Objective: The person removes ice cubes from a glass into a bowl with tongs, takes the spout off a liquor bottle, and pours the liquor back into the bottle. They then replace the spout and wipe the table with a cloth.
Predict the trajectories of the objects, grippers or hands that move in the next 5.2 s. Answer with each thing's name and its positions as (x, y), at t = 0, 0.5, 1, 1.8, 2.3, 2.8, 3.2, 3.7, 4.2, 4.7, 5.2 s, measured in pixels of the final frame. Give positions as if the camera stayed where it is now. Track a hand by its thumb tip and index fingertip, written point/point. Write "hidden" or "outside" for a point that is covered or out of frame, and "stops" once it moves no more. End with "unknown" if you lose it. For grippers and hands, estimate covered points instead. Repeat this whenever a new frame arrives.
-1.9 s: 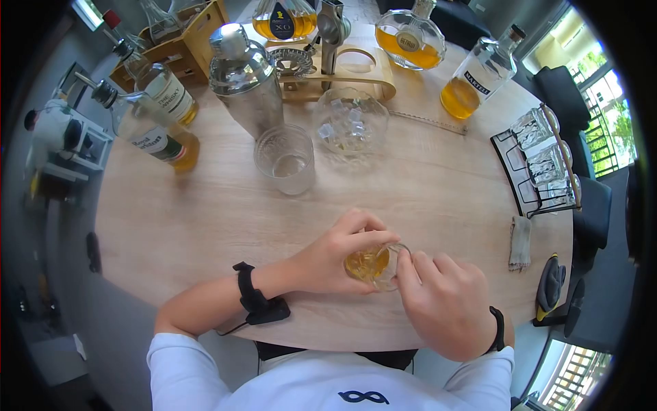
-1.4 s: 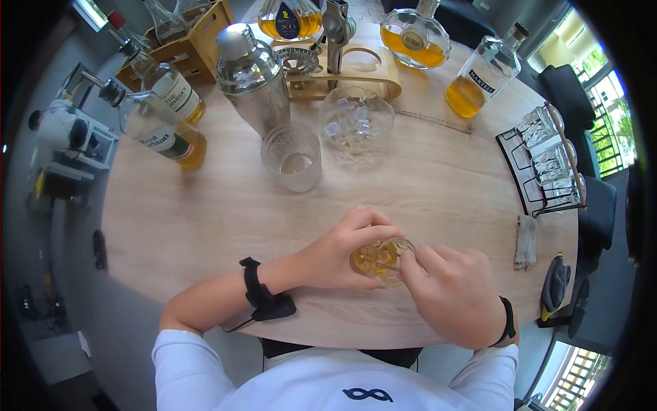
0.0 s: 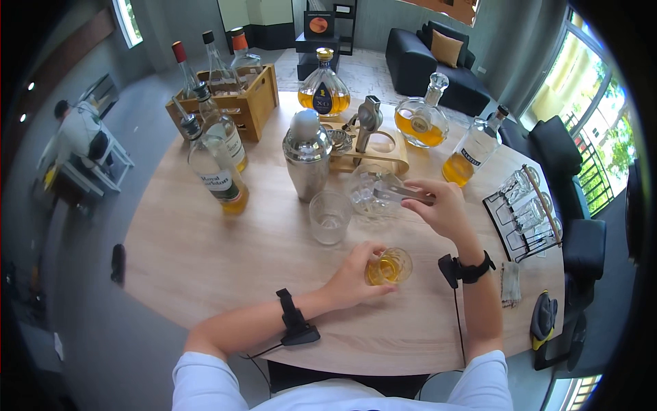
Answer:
metal ice tongs: (406, 193) (434, 258) (425, 270) (410, 274) (417, 270) (425, 267) (423, 269) (424, 266) (427, 260) (428, 260) (417, 204)
clear ice cube: hidden (394, 270) (394, 270) (394, 270) (398, 267) (399, 266) (396, 267) (396, 265) (393, 265) (391, 268) (382, 196)
left hand: (393, 288)/(387, 249) (391, 290)/(387, 248) (390, 292)/(391, 253) (387, 298)/(398, 258) (387, 295)/(396, 255) (388, 294)/(391, 254) (387, 292)/(393, 254) (388, 293)/(391, 254) (389, 292)/(384, 245) (390, 292)/(383, 244) (390, 291)/(383, 252)
right hand: (405, 205)/(408, 185) (441, 276)/(438, 250) (432, 287)/(427, 271) (422, 288)/(422, 279) (432, 286)/(430, 277) (440, 280)/(434, 271) (440, 281)/(433, 271) (436, 277)/(435, 267) (438, 270)/(439, 257) (438, 270)/(437, 257) (421, 214)/(423, 198)

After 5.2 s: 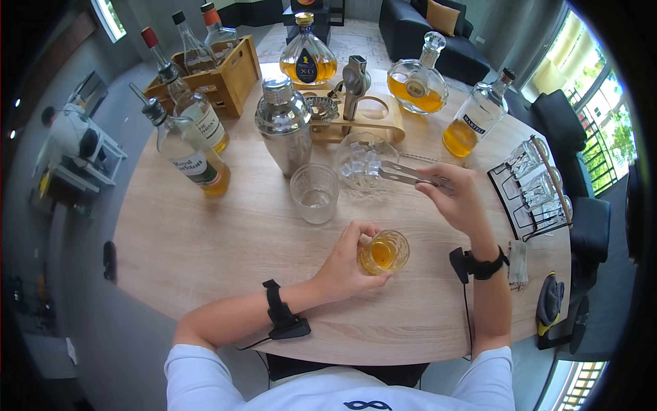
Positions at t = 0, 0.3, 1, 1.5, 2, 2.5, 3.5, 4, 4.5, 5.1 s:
small cut-glass tumbler: (385, 253) (384, 252) (385, 252) (385, 252) (384, 253) (384, 253) (388, 258) (415, 264) (426, 268) (425, 265)
metal ice tongs: (415, 177) (429, 163) (417, 167) (411, 172) (414, 180) stops
left hand: (386, 276)/(377, 232) (386, 276)/(377, 232) (386, 274)/(378, 233) (387, 275)/(379, 232) (387, 276)/(378, 232) (387, 276)/(378, 232) (386, 278)/(387, 232) (350, 208)/(347, 163) (258, 120)/(236, 83) (285, 134)/(262, 95)
right hand: (420, 188)/(422, 170) (432, 181)/(436, 154) (415, 184)/(424, 160) (409, 188)/(415, 160) (411, 198)/(416, 162) (423, 208)/(423, 169) (387, 284)/(396, 228) (410, 287)/(416, 240) (422, 291)/(429, 245) (422, 290)/(427, 243)

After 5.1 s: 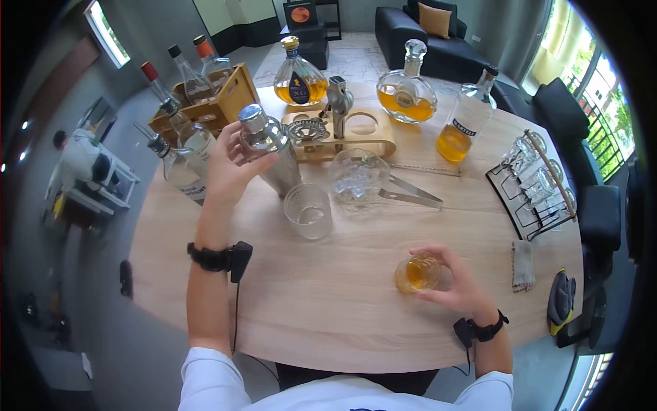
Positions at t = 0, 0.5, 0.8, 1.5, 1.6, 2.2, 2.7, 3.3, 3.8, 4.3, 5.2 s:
liquor bottle with white and green label: (189, 176) (189, 176) (189, 176) (195, 191) (200, 201) (336, 290) (373, 296) (370, 302) (370, 302) (365, 298) (370, 296)
metal pour spout with black stopper: (153, 140) (153, 140) (153, 140) (157, 149) (157, 160) (324, 276) (384, 297) (350, 318) (352, 324) (425, 351) (501, 319)
left hand: (275, 158)/(253, 123) (232, 136)/(208, 110) (121, 148)/(107, 143) (187, 154)/(184, 153) (191, 166)/(190, 161) (343, 315)/(348, 303) (398, 324)/(401, 302) (394, 314)/(405, 291) (391, 318)/(404, 293) (392, 315)/(402, 285) (393, 308)/(403, 297)
right hand: (416, 298)/(418, 251) (416, 298)/(420, 252) (418, 297)/(421, 252) (417, 300)/(422, 253) (416, 300)/(421, 253) (416, 302)/(420, 251) (408, 334)/(400, 271) (377, 306)/(371, 312) (385, 293)/(373, 294) (385, 297)/(366, 280) (453, 208)/(427, 228)

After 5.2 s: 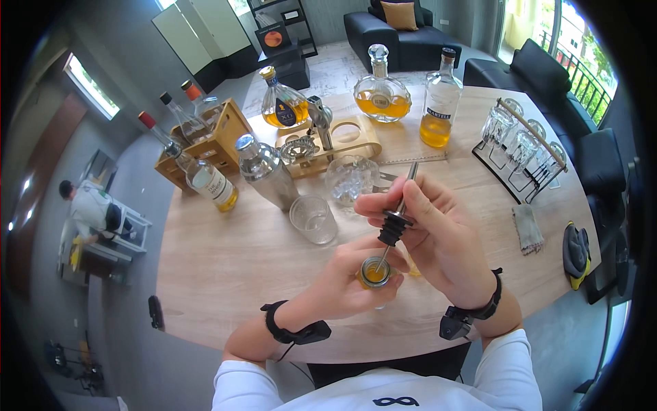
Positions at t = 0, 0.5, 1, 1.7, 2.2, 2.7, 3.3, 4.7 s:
small cut-glass tumbler: (414, 261) (414, 261) (414, 261) (414, 250) (422, 242) (387, 245) (337, 261) (303, 270)
metal pour spout with black stopper: (396, 220) (419, 195) (473, 238) (415, 278) stops
left hand: (395, 283)/(401, 271) (398, 283)/(404, 275) (401, 284)/(403, 274) (399, 282)/(402, 268) (405, 291)/(401, 269) (399, 281)/(401, 268) stops
right hand: (410, 179)/(394, 201) (461, 156)/(447, 167) (476, 242)/(486, 235) (420, 276)/(422, 231) (435, 265)/(442, 213) (444, 267)/(439, 186) (434, 271)/(405, 197) (435, 272)/(386, 204)

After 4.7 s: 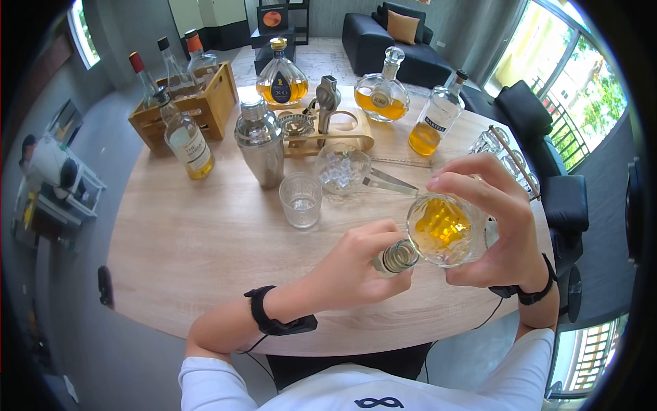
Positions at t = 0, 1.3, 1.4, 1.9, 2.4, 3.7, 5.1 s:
small cut-glass tumbler: (448, 227) (444, 227) (445, 227) (443, 227) (442, 226) (426, 225) (408, 235)
metal pour spout with black stopper: (442, 264) (442, 264) (442, 264) (442, 264) (442, 264) (442, 264) (461, 231)
right hand: (453, 261)/(433, 189) (451, 261)/(431, 194) (452, 262)/(432, 195) (453, 264)/(427, 200) (454, 264)/(420, 202) (421, 246)/(430, 201) (454, 245)/(457, 233)

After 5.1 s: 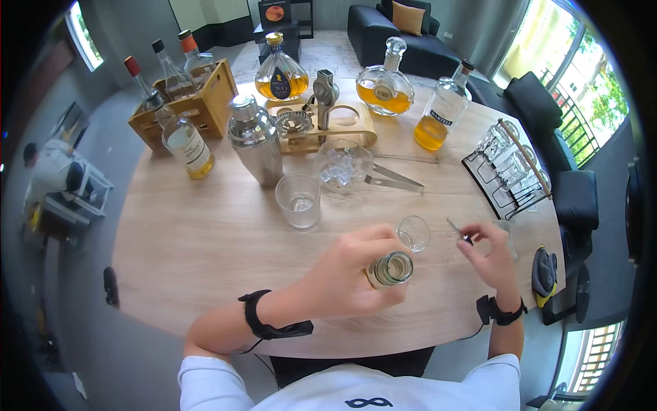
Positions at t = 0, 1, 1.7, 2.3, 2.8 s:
liquor bottle with white and green label: (380, 273) (376, 274) (367, 268) (210, 247) (169, 187)
metal pour spout with black stopper: (465, 236) (412, 264) (406, 266) (148, 213) (123, 147)
left hand: (403, 282)/(410, 264) (405, 292)/(410, 262) (399, 278)/(402, 254) (188, 220)/(194, 211) (144, 149)/(149, 149)
right hand: (459, 247)/(463, 235) (399, 287)/(411, 258) (386, 279)/(400, 251) (475, 208)/(468, 217) (469, 213)/(466, 210)

